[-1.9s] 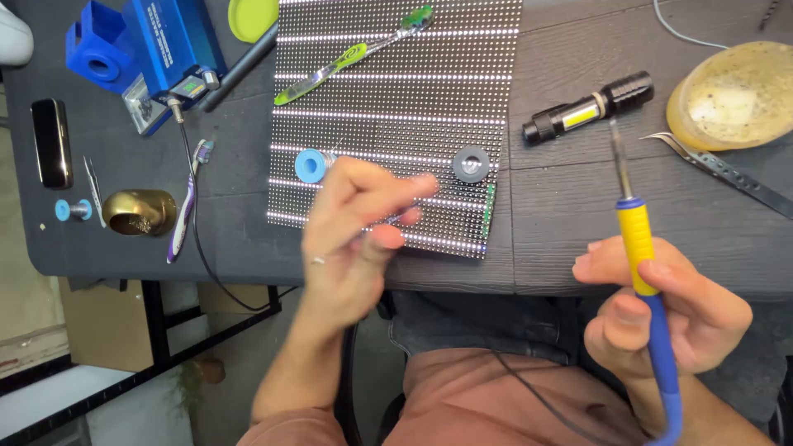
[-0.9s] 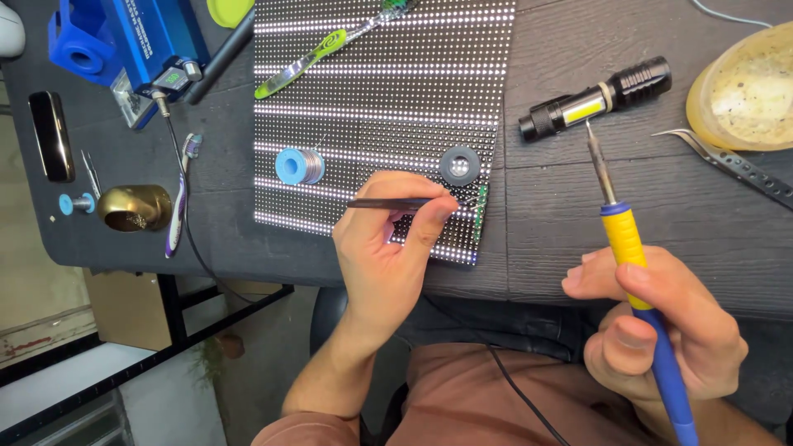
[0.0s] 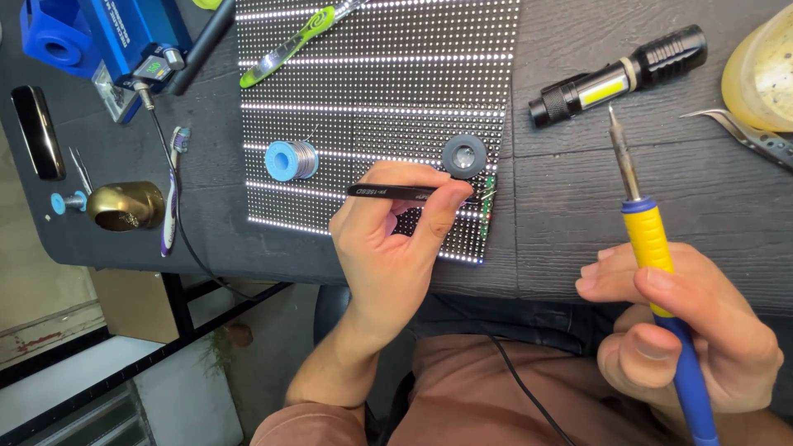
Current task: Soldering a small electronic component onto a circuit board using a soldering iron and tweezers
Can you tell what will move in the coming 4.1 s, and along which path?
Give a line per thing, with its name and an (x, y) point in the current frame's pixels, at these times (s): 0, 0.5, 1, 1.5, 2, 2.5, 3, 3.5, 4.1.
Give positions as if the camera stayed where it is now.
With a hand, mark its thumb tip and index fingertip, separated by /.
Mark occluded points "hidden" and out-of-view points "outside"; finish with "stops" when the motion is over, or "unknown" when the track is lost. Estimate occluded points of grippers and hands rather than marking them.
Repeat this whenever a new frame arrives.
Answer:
yellow and blue soldering iron: (657, 279) (669, 283) (643, 282) (640, 281) (638, 283) (621, 297) (587, 289) (581, 286) (576, 283)
black curved tweezers: (419, 193) (415, 188) (416, 187) (419, 193) (423, 189) (427, 194) (455, 196) (473, 192) (476, 191)
left hand: (457, 184)/(450, 188) (455, 182)/(448, 182) (455, 180)/(447, 185) (460, 183)/(447, 186) (464, 182)/(453, 182) (461, 184)/(454, 184) (486, 182)/(472, 183) (502, 183)/(485, 182) (501, 181)/(485, 177)
right hand: (662, 340)/(655, 281) (659, 330)/(667, 281) (620, 319)/(639, 272) (624, 323)/(629, 274) (624, 325)/(624, 277) (638, 394)/(618, 322) (611, 370)/(577, 302) (595, 352)/(573, 294) (591, 336)/(568, 292)

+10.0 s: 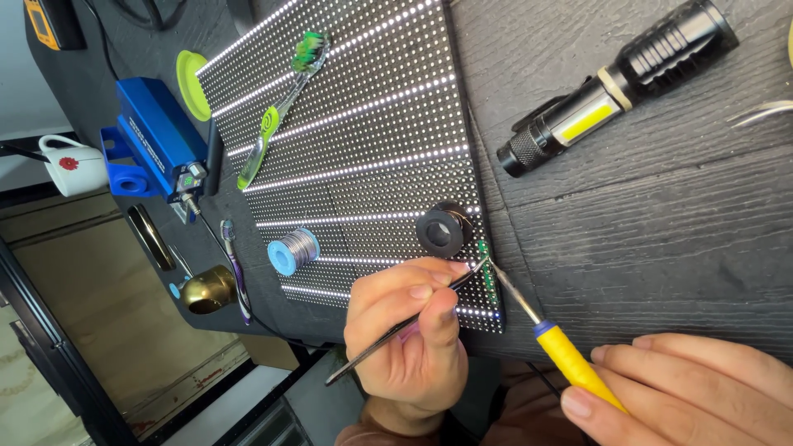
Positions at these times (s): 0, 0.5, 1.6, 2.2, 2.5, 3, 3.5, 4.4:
yellow and blue soldering iron: (585, 380) (594, 381) (603, 388) hidden (780, 367) outside outside outside
black curved tweezers: (413, 317) (411, 317) (401, 343) (343, 343) (321, 343) (273, 427) (258, 424) (229, 419)
blue spool of solder wire: (294, 251) (294, 251) (294, 251) (294, 251) (294, 251) (294, 251) (244, 407) outside
left hand: (436, 299)/(424, 300) (433, 300)/(423, 298) (435, 316)/(424, 313) (337, 88)/(344, 79) (338, 368)/(339, 347) outside outside outside
right hand: (613, 416)/(574, 396) (609, 412)/(579, 398) outside/(591, 413) unknown

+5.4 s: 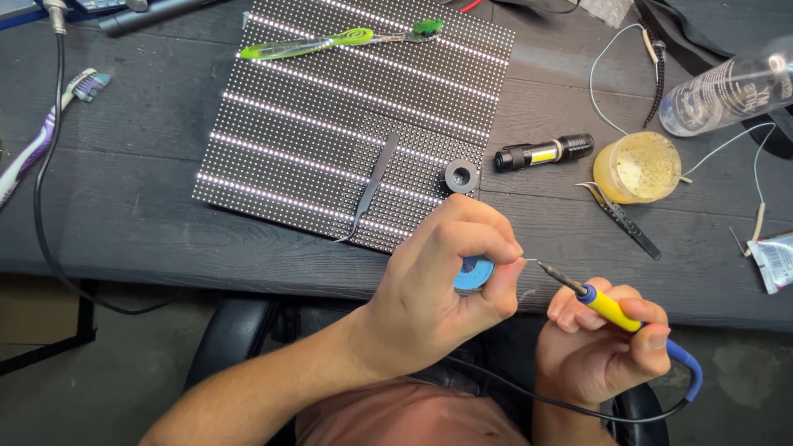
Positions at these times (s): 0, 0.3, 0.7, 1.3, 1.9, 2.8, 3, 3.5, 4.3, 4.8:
yellow and blue soldering iron: (622, 317) (620, 318) (619, 317) (620, 318) (607, 302) (625, 267) (603, 258) (564, 262) (543, 279) (541, 273)
black curved tweezers: (372, 186) (372, 186) (372, 186) (372, 186) (386, 177) (402, 168) (446, 163) (475, 177) (481, 187) (474, 185)
blue spool of solder wire: (471, 271) (471, 271) (472, 271) (471, 272) (348, 126) (325, 120) stops
left hand: (516, 261)/(505, 250) (513, 259)/(504, 250) (512, 262)/(505, 253) (512, 264)/(501, 254) (368, 136)/(371, 87) (424, 183)/(427, 138) (506, 159)/(488, 150) (524, 162)/(512, 162) (522, 169)/(513, 166) (514, 167)/(505, 166)
right hand: (659, 330)/(626, 311) (659, 330)/(626, 311) (659, 330)/(627, 312) (660, 329)/(627, 311) (645, 332)/(615, 296) (669, 329)/(624, 291) (650, 314)/(608, 283) (570, 297)/(567, 287) (534, 313)/(538, 274) (529, 305)/(537, 266)

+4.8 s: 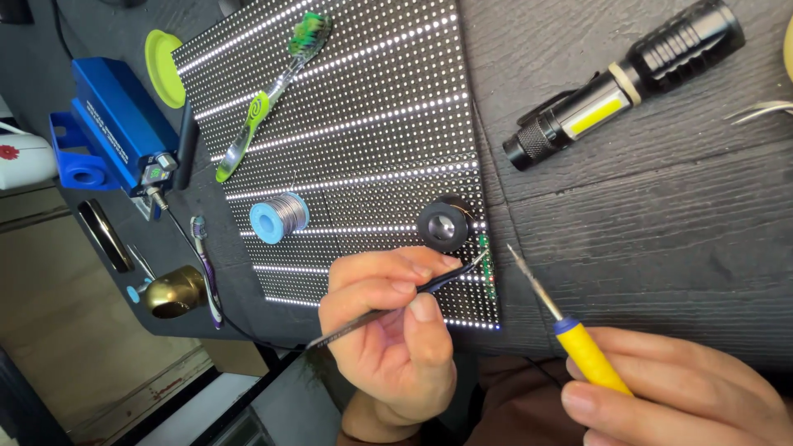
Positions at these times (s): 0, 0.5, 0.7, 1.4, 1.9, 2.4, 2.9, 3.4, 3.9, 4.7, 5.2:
yellow and blue soldering iron: (607, 382) (594, 377) (592, 376) (590, 377) (587, 377) (588, 375) (588, 376) (588, 376) (586, 380) (581, 388) (581, 385)
black curved tweezers: (403, 301) (416, 302) (419, 301) (423, 307) (425, 305) (423, 306) (423, 307) (424, 311) (424, 309) (438, 306) (436, 306)
left hand: (417, 295)/(403, 295) (432, 301)/(412, 298) (439, 299)/(418, 297) (442, 297)/(425, 299) (445, 298)/(427, 300) (441, 297)/(424, 299) (439, 298)/(422, 300) (440, 301)/(425, 307) (443, 301)/(423, 306) (456, 299)/(439, 305) (454, 298)/(436, 304)
right hand: (585, 440)/(575, 391) (609, 435)/(562, 391) (604, 431)/(560, 390) (605, 431)/(556, 391) (607, 436)/(558, 391) (603, 433)/(557, 388) (609, 433)/(558, 391) stops

